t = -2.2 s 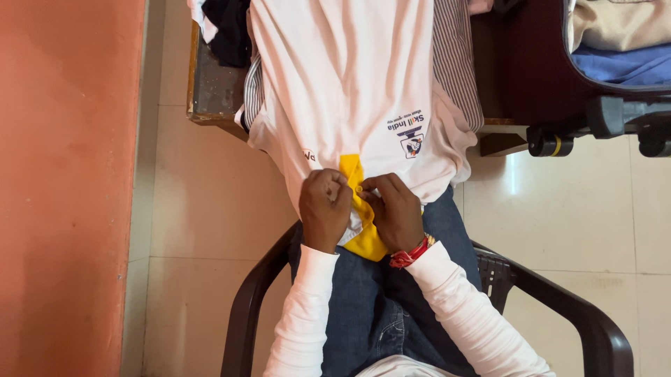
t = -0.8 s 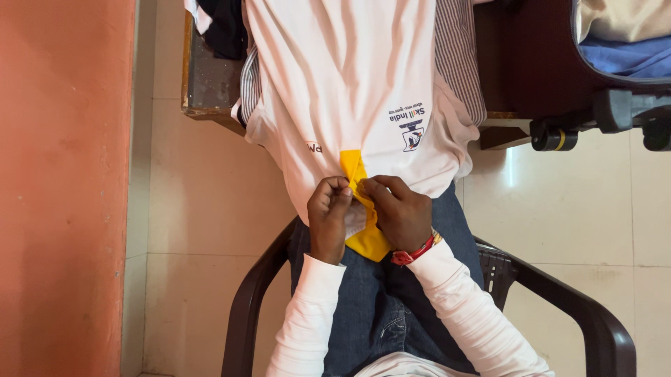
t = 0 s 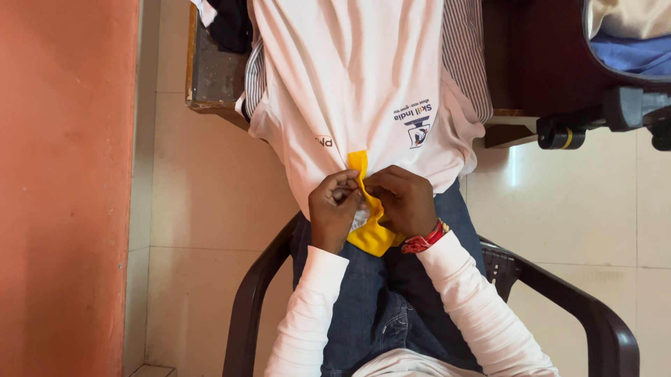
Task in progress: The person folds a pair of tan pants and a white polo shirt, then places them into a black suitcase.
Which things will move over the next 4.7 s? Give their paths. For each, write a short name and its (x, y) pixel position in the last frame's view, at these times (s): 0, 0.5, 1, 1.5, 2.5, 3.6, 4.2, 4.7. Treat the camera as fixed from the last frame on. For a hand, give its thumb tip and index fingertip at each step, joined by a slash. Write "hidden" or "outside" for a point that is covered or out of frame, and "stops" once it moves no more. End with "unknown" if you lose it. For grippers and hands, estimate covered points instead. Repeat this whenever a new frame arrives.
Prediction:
left hand: (360, 191)/(358, 174) (363, 190)/(365, 171) (365, 188)/(358, 176) (362, 188)/(356, 177) (370, 223)/(353, 211) (349, 205)/(333, 192) (335, 206)/(343, 204) (318, 182)/(337, 178)
right hand: (374, 189)/(368, 181) (371, 185)/(366, 182) (371, 185)/(371, 173) (368, 185)/(374, 165) (402, 223)/(405, 201) (402, 220)/(414, 189) (445, 191)/(434, 194) (429, 192)/(429, 179)

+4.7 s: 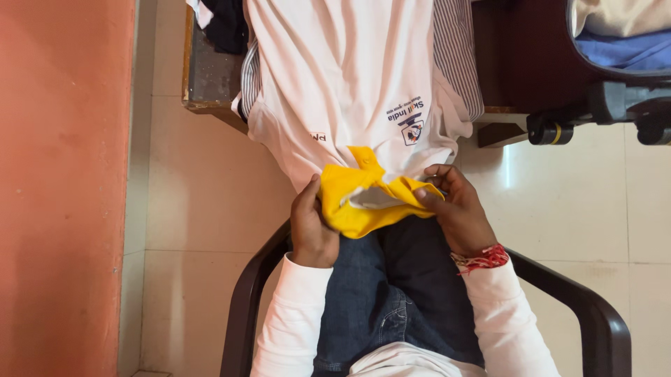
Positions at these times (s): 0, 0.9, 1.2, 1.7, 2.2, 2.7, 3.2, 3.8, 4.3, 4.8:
left hand: (314, 177)/(333, 173) (335, 205)/(335, 196) (315, 198)/(326, 184) (339, 205)/(329, 190) (361, 195)/(362, 171) (371, 164)/(378, 158) (375, 187)/(365, 171) (366, 215)/(369, 204) (337, 208)/(343, 198) (329, 191)/(320, 189)
right hand: (424, 186)/(425, 173) (429, 192)/(422, 179) (433, 187)/(406, 174) (420, 195)/(437, 181) (416, 190)/(432, 167) (423, 194)/(432, 184) (426, 186)/(432, 182) (447, 198)/(436, 192) (437, 200)/(428, 193) (445, 192)/(439, 186)

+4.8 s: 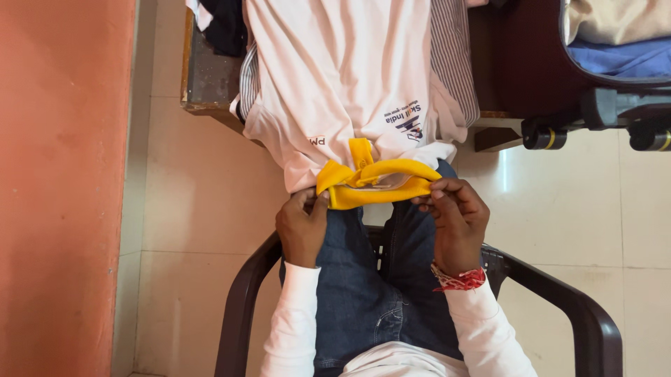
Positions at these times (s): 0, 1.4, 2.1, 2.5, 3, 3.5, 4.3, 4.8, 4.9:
white polo shirt with yellow collar: (347, 99) (346, 77) (334, 65) (298, 118) (206, 146) (320, 1) (339, 26) (339, 37) (340, 42)
left hand: (326, 192)/(318, 190) (350, 190)/(349, 193) (390, 186)/(393, 178) (296, 197)/(311, 186) outside outside (233, 104)/(234, 107) (263, 151)/(252, 136) (252, 156)/(247, 144)
right hand: (439, 192)/(434, 186) (450, 118)/(464, 101) (416, 178)/(415, 160) (377, 86)/(373, 78) (465, 45)/(454, 33) outside (435, 67)/(444, 45) (481, 130)/(481, 131) (501, 137)/(492, 134)

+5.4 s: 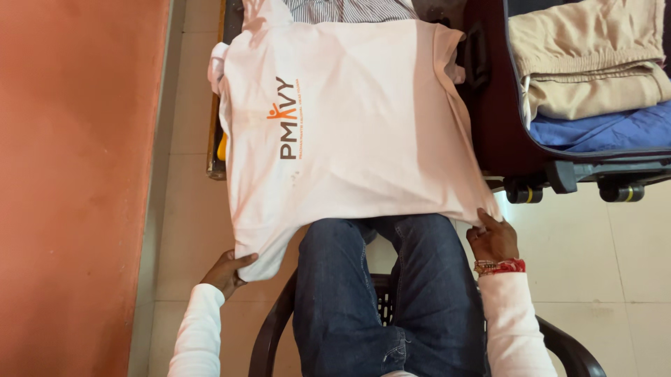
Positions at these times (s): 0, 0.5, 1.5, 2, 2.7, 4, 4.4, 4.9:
white polo shirt with yellow collar: (346, 126) (346, 122) (337, 94) (342, 97) (340, 115) (334, 120) (329, 138) (338, 150)
left hand: (251, 252)/(253, 244) (192, 225)/(201, 217) (223, 146)/(234, 144) (235, 170)/(229, 160) (196, 187)/(200, 176) (197, 39)/(187, 40) (214, 124)/(214, 112) (254, 107)/(241, 94)
right hand: (481, 212)/(486, 211) (507, 184)/(497, 182) (467, 121)/(458, 125) (444, 151)/(456, 133) (456, 178)/(458, 172) (469, 97)/(463, 94) (464, 133)/(455, 129) (460, 132)/(456, 124)

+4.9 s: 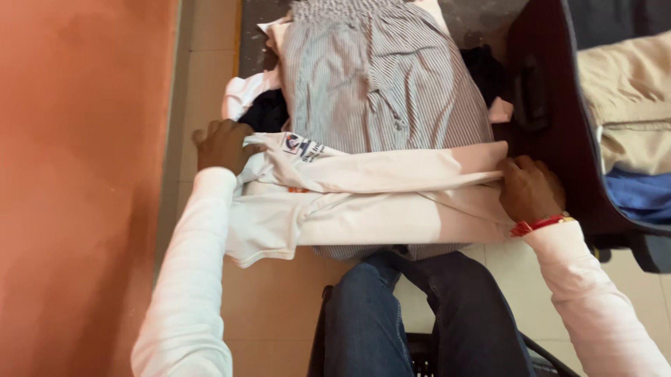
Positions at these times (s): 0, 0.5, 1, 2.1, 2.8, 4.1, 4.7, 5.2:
white polo shirt with yellow collar: (362, 197) (356, 191) (358, 197) (365, 203) (333, 208) (348, 198) (379, 150) (423, 196)
left hand: (263, 149)/(247, 134) (469, 247)/(472, 216) (500, 223)/(511, 210) (467, 258)/(473, 230) (373, 257)/(347, 244) (369, 249)/(353, 219) (359, 213)/(352, 181) (358, 197)/(352, 187)
right hand: (508, 178)/(501, 167) (496, 163)/(481, 139) (490, 145)/(492, 141) (469, 154)/(467, 152) (402, 171)/(411, 153) (379, 188)/(384, 179) (392, 199)/(406, 164) (415, 249)/(411, 218)

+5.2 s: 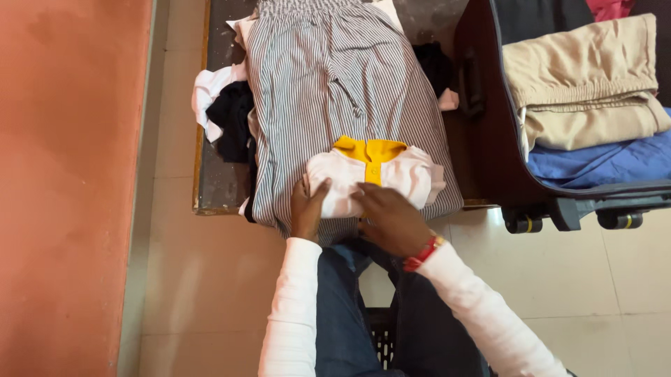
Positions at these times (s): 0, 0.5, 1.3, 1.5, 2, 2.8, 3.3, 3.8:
white polo shirt with yellow collar: (372, 178) (370, 185) (369, 187) (366, 189) (396, 170) outside (560, 0) (560, 0)
dark wheeled suitcase: (577, 105) (577, 105) (577, 105) (577, 105) (577, 105) (577, 105) (553, 93) (605, 98)
left hand: (320, 184)/(316, 177) (344, 158)/(336, 135) (348, 175)/(353, 169) (340, 185)/(317, 169) (367, 174)/(348, 147) (534, 33)/outside (612, 179)/(586, 157) (581, 189)/(548, 180)
right hand: (366, 225)/(361, 197) (398, 159)/(404, 135) (388, 180)/(386, 172) (386, 187)/(386, 174) (425, 165)/(419, 156) (575, 30)/outside outside/(654, 202) outside

